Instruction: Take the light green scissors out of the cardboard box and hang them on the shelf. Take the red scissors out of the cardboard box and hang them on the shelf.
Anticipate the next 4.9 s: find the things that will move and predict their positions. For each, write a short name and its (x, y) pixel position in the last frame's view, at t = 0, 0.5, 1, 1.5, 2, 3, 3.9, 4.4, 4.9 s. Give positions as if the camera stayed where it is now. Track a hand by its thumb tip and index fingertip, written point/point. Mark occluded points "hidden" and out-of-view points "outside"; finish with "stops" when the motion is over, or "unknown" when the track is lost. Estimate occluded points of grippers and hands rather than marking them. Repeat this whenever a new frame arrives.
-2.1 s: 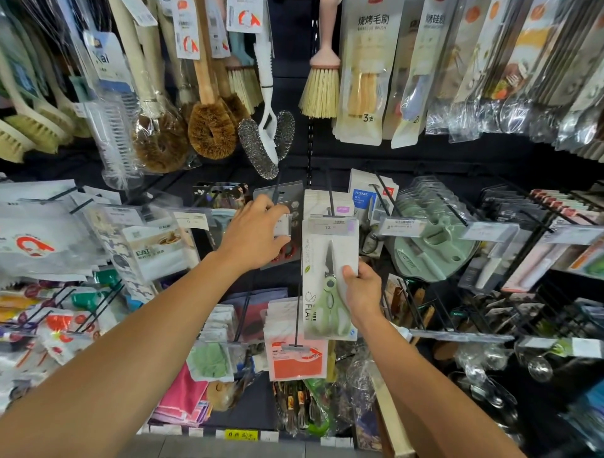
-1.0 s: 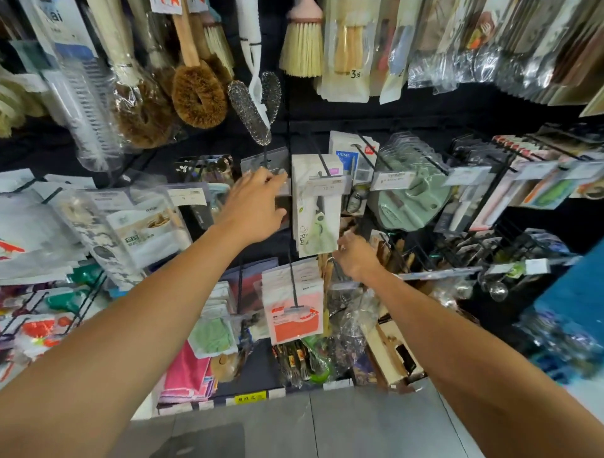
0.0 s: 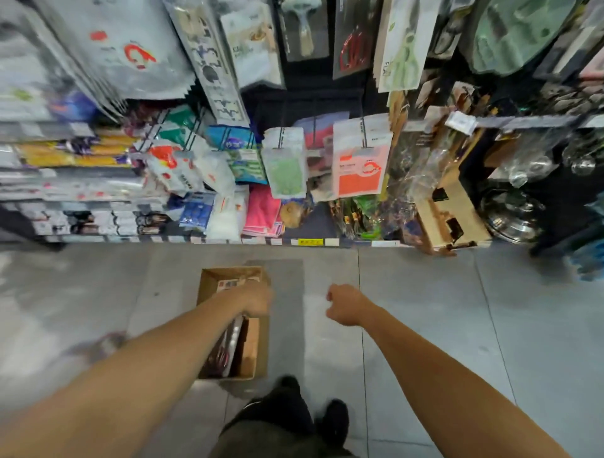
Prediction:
red scissors on gray card: (226, 348) (226, 348) (226, 348) (226, 348) (229, 342) (249, 341) (223, 283) (237, 253) (297, 279)
red scissors on gray card: hidden hidden hidden hidden hidden (228, 335) (181, 264) (160, 225) (179, 234)
left hand: (271, 305)/(264, 305) (203, 344)/(200, 346) (195, 334)/(195, 337) (211, 347)/(212, 347) (209, 341)/(208, 335) (226, 338)/(225, 341) (169, 258)/(172, 263) (140, 210)/(144, 215) (156, 220)/(156, 215)
right hand: (330, 306)/(330, 295) (254, 339)/(258, 337) (209, 346)/(211, 347) (224, 350)/(237, 345) (228, 345)/(235, 341) (247, 340)/(250, 335) (229, 283)/(225, 290) (249, 253)/(239, 251) (318, 276)/(322, 284)

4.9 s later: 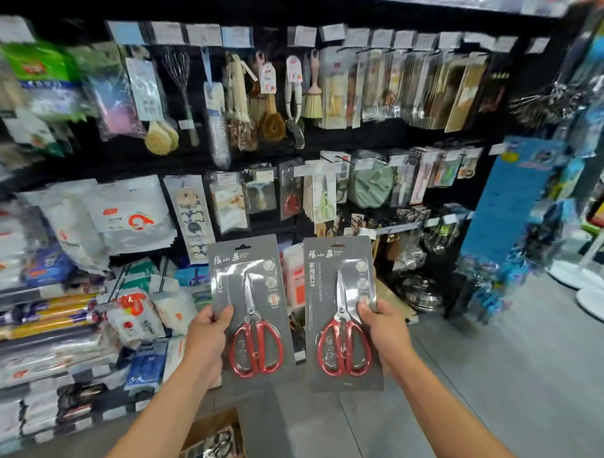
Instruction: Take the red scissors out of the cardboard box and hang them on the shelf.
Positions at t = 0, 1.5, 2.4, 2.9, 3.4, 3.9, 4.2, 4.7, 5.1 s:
red scissors on gray card: (343, 314) (326, 191) (318, 178) (315, 177) (311, 170) (321, 134) stops
red scissors on gray card: (250, 314) (277, 226) (279, 221) (280, 222) (285, 222) (296, 224) (304, 210) (307, 205) (305, 203)
left hand: (231, 308)/(234, 303) (263, 225)/(266, 221) (265, 219)/(270, 216) (266, 220)/(270, 216) (270, 222)/(276, 220) (284, 223)/(288, 217) (293, 208)/(296, 203) (294, 204)/(298, 199) (293, 202)/(296, 198)
right hand: (357, 301)/(358, 312) (325, 209)/(323, 206) (315, 198)/(313, 198) (311, 197)/(308, 196) (306, 186)/(305, 191) (333, 185)/(329, 182) (335, 174)/(331, 157) (335, 180)/(329, 163) (336, 178)/(328, 162)

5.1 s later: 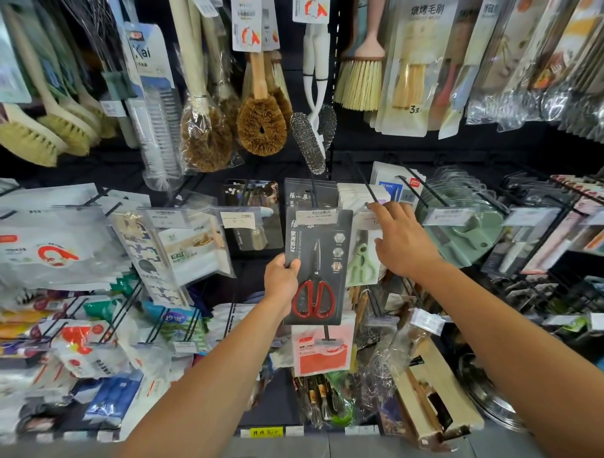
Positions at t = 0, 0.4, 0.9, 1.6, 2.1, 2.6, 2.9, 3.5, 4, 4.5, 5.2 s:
red scissors on gray card: (317, 267) (317, 265) (318, 264) (315, 264) (317, 271) (314, 267) (319, 262) (310, 244) (317, 229) stops
left hand: (295, 261)/(302, 255) (294, 259)/(300, 252) (296, 257)/(303, 251) (294, 257)/(299, 254) (294, 264)/(302, 256) (292, 261)/(299, 257) (295, 255)/(302, 253) (293, 232)/(288, 238) (294, 266)/(289, 273) outside outside
right hand: (381, 238)/(373, 202) (381, 236)/(373, 201) (379, 239)/(373, 202) (381, 239)/(373, 203) (379, 239)/(373, 203) (380, 239)/(373, 202) (379, 238)/(373, 202) (383, 239)/(374, 201) (384, 270)/(380, 222) outside/(343, 437) outside

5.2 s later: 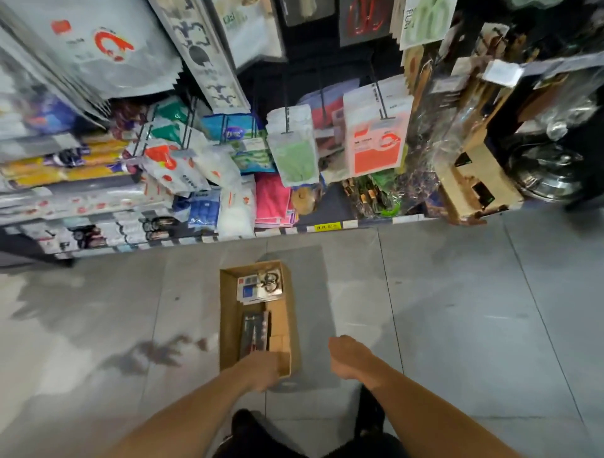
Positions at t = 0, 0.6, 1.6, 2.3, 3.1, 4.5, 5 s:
red scissors on gray card: (255, 333) (255, 333) (252, 335) (276, 333) (265, 304) (370, 236) (392, 126)
red scissors on gray card: hidden hidden hidden (255, 337) (232, 300) (216, 237) (275, 127)
left hand: (281, 372)/(279, 377) (202, 341)/(197, 346) (242, 348)/(242, 343) (261, 339)/(241, 336) (228, 304)/(227, 306) (171, 208)/(183, 205) (252, 110)/(254, 98)
right hand: (338, 355)/(335, 347) (234, 346)/(235, 341) (250, 344)/(253, 343) (274, 340)/(280, 333) (269, 313)/(266, 313) (410, 223)/(393, 230) (421, 102)/(412, 97)

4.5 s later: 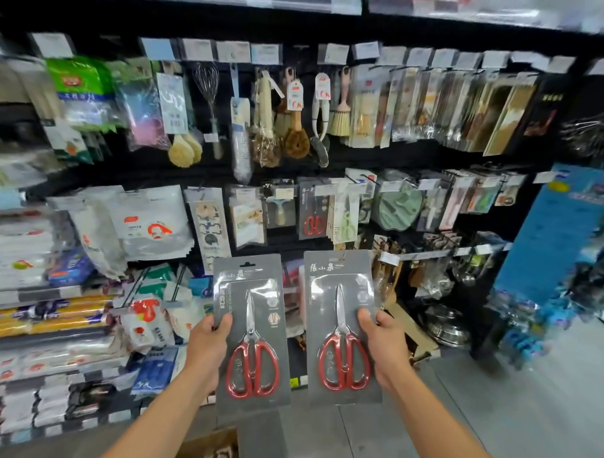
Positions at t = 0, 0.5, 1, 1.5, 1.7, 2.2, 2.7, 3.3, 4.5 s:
red scissors on gray card: (342, 327) (337, 271) (332, 241) (332, 229) (332, 227) (329, 218) (325, 217) (320, 209) (318, 185)
red scissors on gray card: (251, 333) (278, 277) (281, 250) (291, 245) (292, 246) (291, 245) (290, 247) (293, 251) (325, 227)
left hand: (228, 313)/(234, 312) (264, 267)/(267, 261) (269, 240)/(272, 236) (279, 237)/(280, 234) (280, 237)/(282, 233) (278, 238)/(281, 233) (278, 239)/(280, 235) (280, 242)/(283, 238) (313, 221)/(317, 217)
right hand: (360, 309)/(353, 316) (353, 266)/(348, 264) (344, 231)/(340, 236) (338, 225)/(341, 226) (339, 220)/(341, 223) (336, 215)/(343, 217) (332, 214)/(333, 215) (329, 206)/(327, 211) (367, 274)/(366, 277)

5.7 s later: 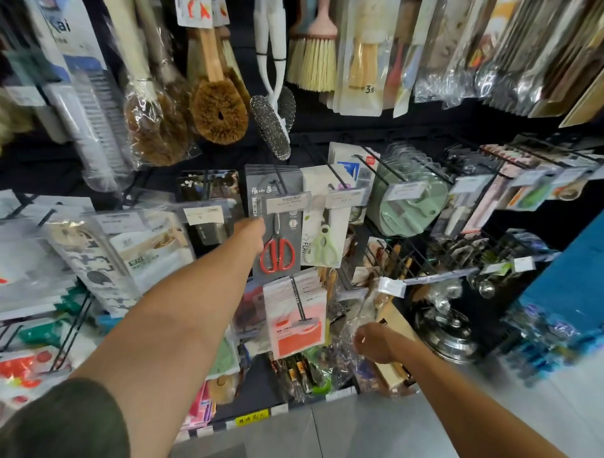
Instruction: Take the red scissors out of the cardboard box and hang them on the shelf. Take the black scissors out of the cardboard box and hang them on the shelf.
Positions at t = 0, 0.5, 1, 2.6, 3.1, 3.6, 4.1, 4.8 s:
right hand: (355, 339)/(356, 339) (328, 412)/(329, 419) outside outside outside outside outside outside

